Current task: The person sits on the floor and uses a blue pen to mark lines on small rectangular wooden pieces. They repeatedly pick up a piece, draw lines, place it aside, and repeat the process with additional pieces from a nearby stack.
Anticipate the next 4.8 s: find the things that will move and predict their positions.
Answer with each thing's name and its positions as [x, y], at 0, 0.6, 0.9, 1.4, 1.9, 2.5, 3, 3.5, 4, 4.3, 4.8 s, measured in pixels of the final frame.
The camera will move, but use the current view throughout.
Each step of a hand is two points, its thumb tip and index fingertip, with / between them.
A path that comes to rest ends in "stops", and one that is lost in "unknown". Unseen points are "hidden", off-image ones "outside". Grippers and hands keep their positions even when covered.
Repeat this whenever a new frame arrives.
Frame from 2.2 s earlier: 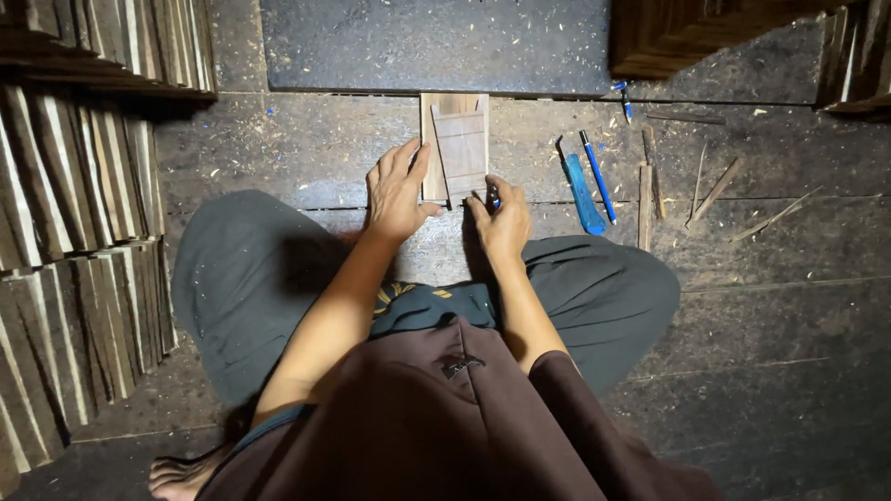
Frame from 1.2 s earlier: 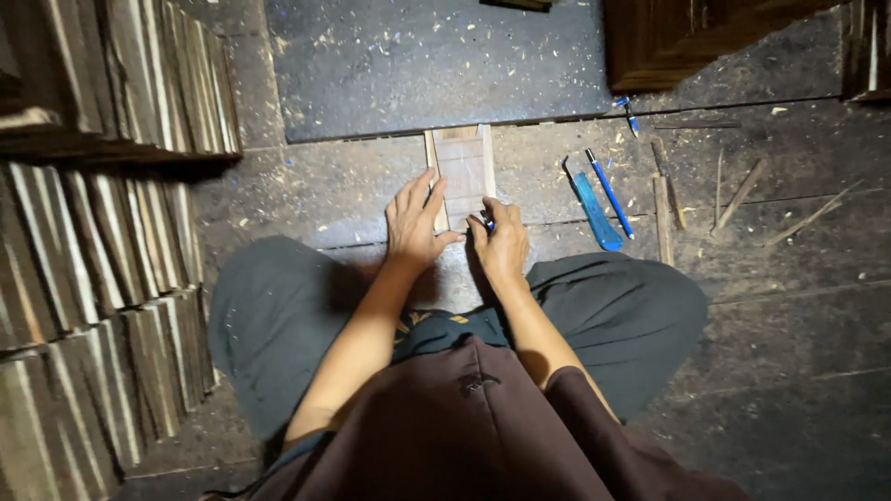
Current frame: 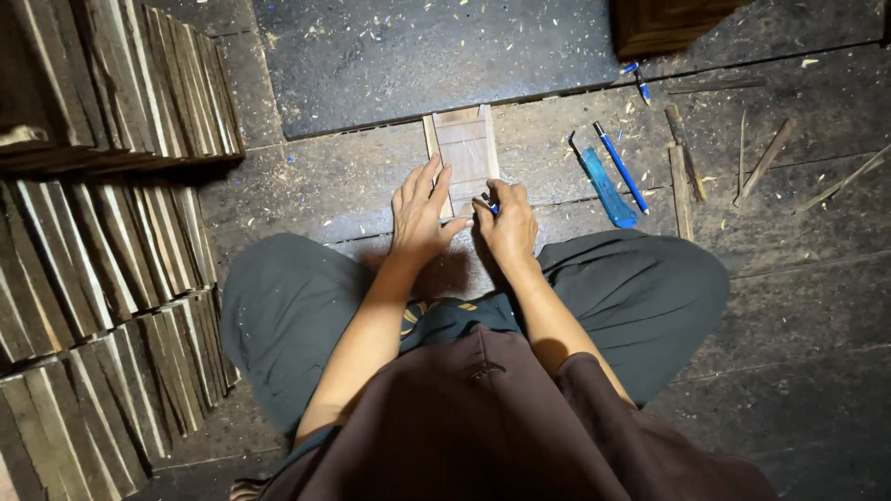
blue pen with black end: [490, 207] [532, 192] [533, 186] [514, 140] [513, 130] [527, 209] [532, 176] [520, 118] [522, 142] [534, 183] [511, 219]
left hand: [469, 224]/[450, 170] [465, 218]/[462, 182] [467, 216]/[463, 180] [469, 205]/[458, 174] [465, 206]/[458, 174] [463, 205]/[457, 173] [463, 204]/[456, 174] [464, 204]/[458, 174] [463, 203]/[458, 174] [463, 203]/[458, 173] [450, 171]/[451, 167]
right hand: [476, 206]/[491, 185] [531, 176]/[518, 173] [543, 161]/[519, 171] [501, 133]/[504, 124] [500, 122]/[501, 117] [508, 197]/[509, 200] [514, 173]/[515, 180] [504, 115]/[508, 124] [501, 135]/[510, 145] [515, 176]/[520, 191] [501, 212]/[498, 209]

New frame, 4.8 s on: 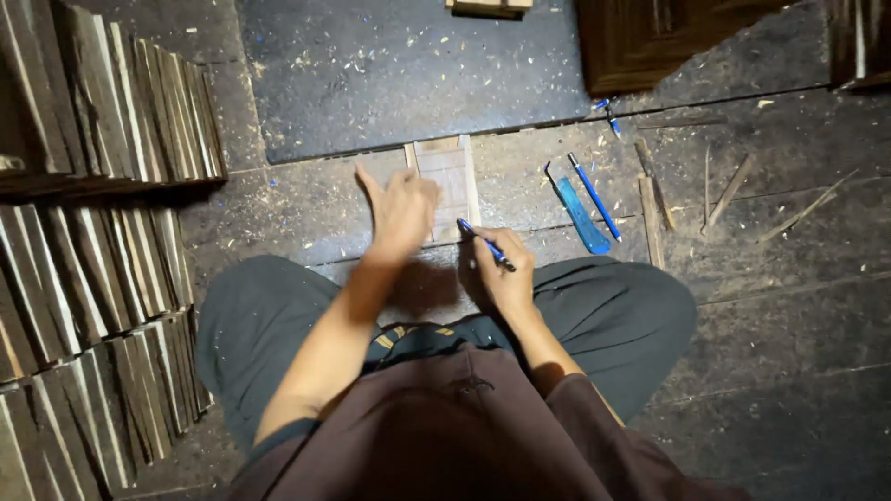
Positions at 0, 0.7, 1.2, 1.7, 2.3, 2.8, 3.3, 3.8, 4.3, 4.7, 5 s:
blue pen with black end: [486, 245] [412, 179] [420, 214] [419, 200] [417, 183] [500, 239] [471, 162] [480, 157] [456, 142] [455, 122] [467, 99]
left hand: [429, 196]/[430, 192] [427, 163]/[421, 71] [417, 159]/[417, 62] [420, 157]/[418, 65] [423, 162]/[420, 65] [422, 179]/[437, 141] [450, 230]/[447, 192] [445, 231]/[445, 196] [439, 218]/[442, 197] [438, 208]/[440, 198] [435, 217]/[440, 194]
right hand: [476, 238]/[474, 235] [409, 204]/[406, 195] [416, 244]/[414, 219] [408, 197]/[415, 196] [414, 227]/[417, 198] [475, 225]/[475, 227] [454, 157]/[458, 154] [462, 150]/[466, 147] [436, 142]/[440, 139] [447, 128]/[448, 129] [461, 120]/[464, 116]

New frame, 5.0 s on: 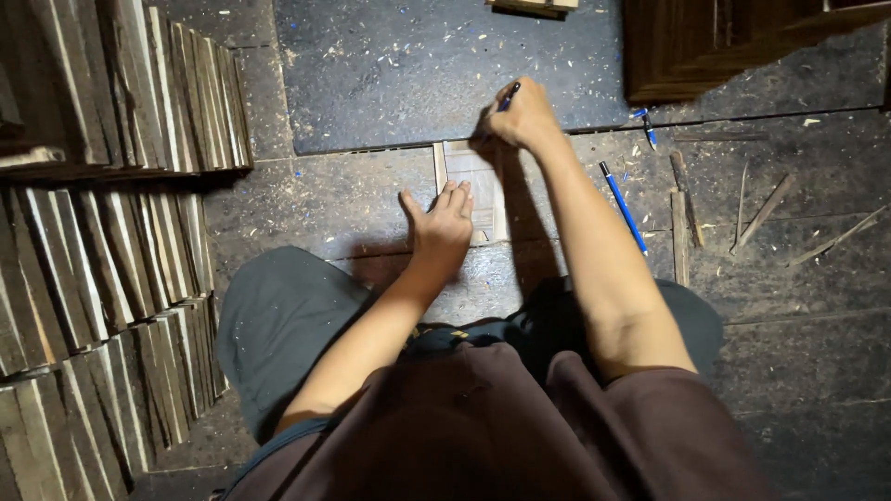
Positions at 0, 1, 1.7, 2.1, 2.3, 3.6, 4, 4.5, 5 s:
blue pen with black end: [505, 102] [496, 133] [490, 116] [508, 265] [497, 267] [511, 273] [491, 271] [492, 269] [526, 222]
left hand: [461, 218]/[468, 195] [468, 204]/[471, 194] [471, 207]/[470, 193] [477, 205]/[476, 193] [460, 210]/[475, 199] stops
right hand: [497, 122]/[501, 119] [472, 128]/[480, 134] [492, 129]/[494, 124] [495, 254]/[498, 257] [482, 255]/[484, 258] [503, 264]/[501, 264] [476, 262]/[474, 263] [488, 262]/[484, 261] [516, 208]/[518, 213]

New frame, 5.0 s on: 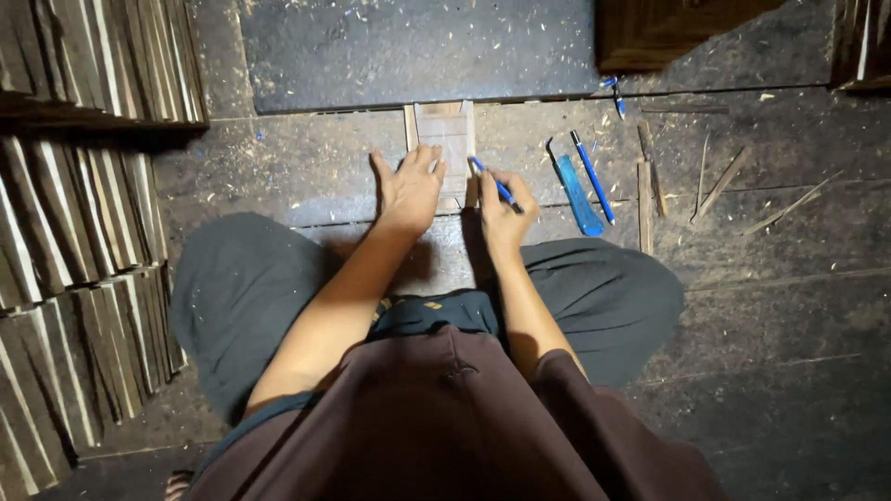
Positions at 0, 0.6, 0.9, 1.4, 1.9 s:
thin notched wooden template: [447, 153] [447, 151] [445, 127] stops
blue pen with black end: [497, 186] [508, 207] [447, 256] [409, 181] [420, 126]
left hand: [432, 175]/[447, 165] [442, 169]/[453, 164] [451, 185]/[455, 170] [449, 185]/[451, 170] [495, 188]/[456, 164]
right hand: [487, 172]/[489, 176] [492, 194]/[492, 205] [439, 242]/[436, 238] [421, 258]/[421, 249] [431, 285]/[431, 274]

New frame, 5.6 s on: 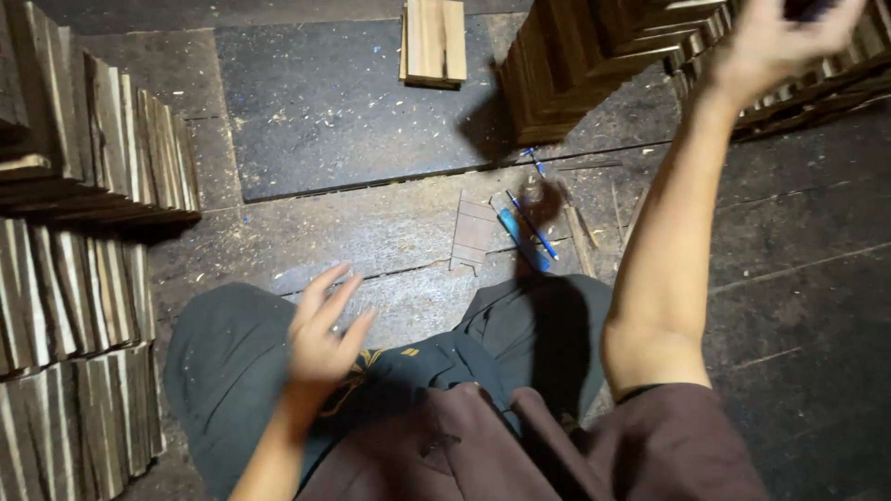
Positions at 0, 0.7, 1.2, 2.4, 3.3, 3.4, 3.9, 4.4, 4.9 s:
wooden board with reddish grain and yellow patch: hidden [452, 224] [447, 227] [379, 249] [377, 247] [390, 237] [392, 241] [396, 227] [398, 227]
blue pen with black end: hidden [563, 179] [524, 204] [449, 287] [436, 286] [434, 286] [428, 322] [426, 310] [451, 322]
left hand: [370, 298]/[356, 264] [430, 183]/[422, 179] [422, 287]/[401, 256] [339, 224]/[362, 207] [351, 220]/[347, 193] [368, 233]/[342, 203] [368, 238]/[349, 209] [367, 234]/[363, 202] [393, 281]/[382, 231]

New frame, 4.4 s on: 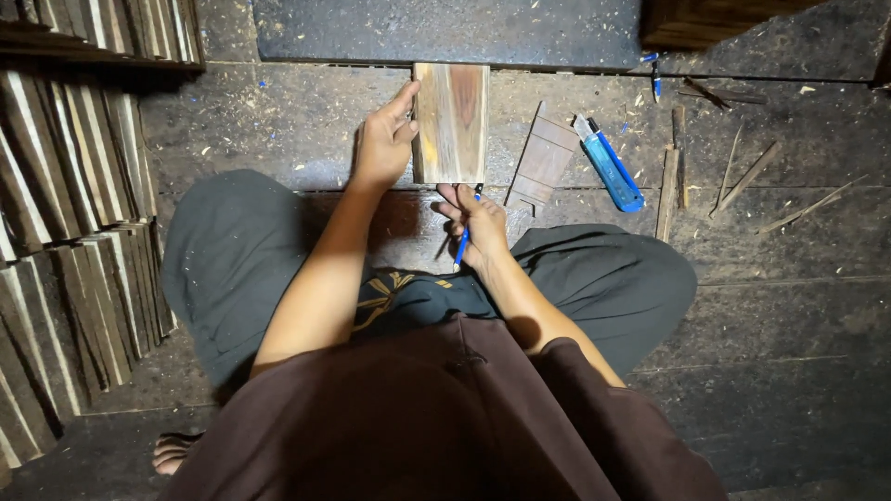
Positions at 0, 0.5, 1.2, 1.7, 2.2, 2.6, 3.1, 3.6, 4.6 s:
thin notched wooden template: [543, 159] [543, 159] [550, 155] [457, 149] [457, 145] [454, 127] [454, 121] [457, 120] [520, 118]
blue pen with black end: [465, 232] [492, 257] [566, 179] [480, 184] [490, 191] [485, 184] [491, 178] [463, 177] [488, 203]
left hand: [414, 124]/[416, 80] [435, 193]/[433, 127] [430, 193]/[423, 131] [433, 191]/[423, 137] [442, 217]/[435, 132] [447, 203]/[435, 125] [445, 185]/[426, 107] [427, 158]/[428, 126] [450, 138]/[410, 95]
right hand: [459, 185]/[456, 192] [471, 211]/[472, 209] [520, 186]/[570, 168] [441, 194]/[479, 157] [460, 198]/[481, 174] [459, 179]/[478, 156] [457, 172]/[489, 145] [438, 179]/[467, 145] [466, 175]/[479, 150]

